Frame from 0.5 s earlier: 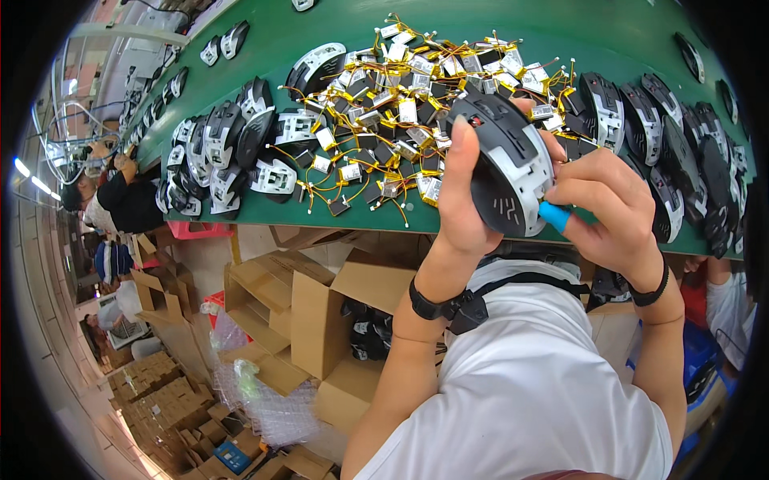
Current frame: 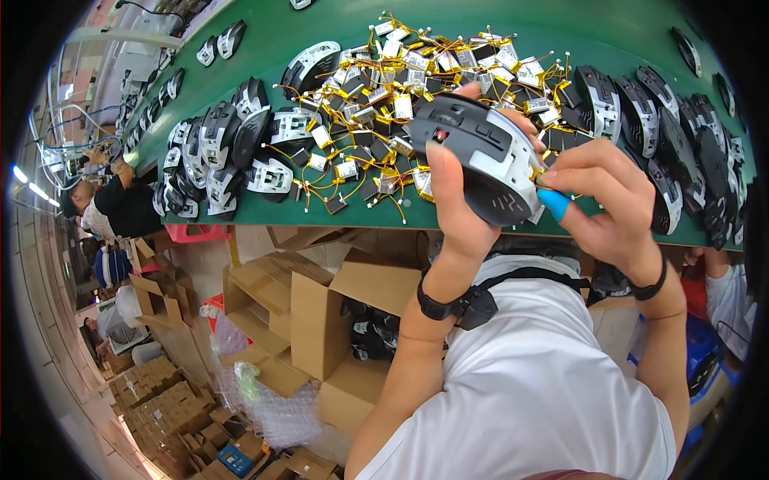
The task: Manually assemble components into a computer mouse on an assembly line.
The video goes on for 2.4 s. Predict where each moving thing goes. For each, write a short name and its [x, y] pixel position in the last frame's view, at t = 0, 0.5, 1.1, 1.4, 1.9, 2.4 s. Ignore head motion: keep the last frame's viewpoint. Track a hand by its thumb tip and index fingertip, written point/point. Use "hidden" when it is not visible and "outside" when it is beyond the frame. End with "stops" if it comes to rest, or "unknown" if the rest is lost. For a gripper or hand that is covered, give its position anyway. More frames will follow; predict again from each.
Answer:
black and silver computer mouse: [481, 158] [472, 153] [488, 142] [559, 97] [653, 28] outside
left hand: [404, 151]/[477, 86] [402, 124]/[478, 89] [401, 118]/[498, 72] [555, 135]/[517, 34] [423, 201]/[427, 169] [421, 204]/[424, 191]
right hand: [555, 189]/[554, 176] [535, 221]/[520, 187] [593, 213]/[576, 143] [575, 199]/[571, 52] [666, 33]/[653, 13] outside

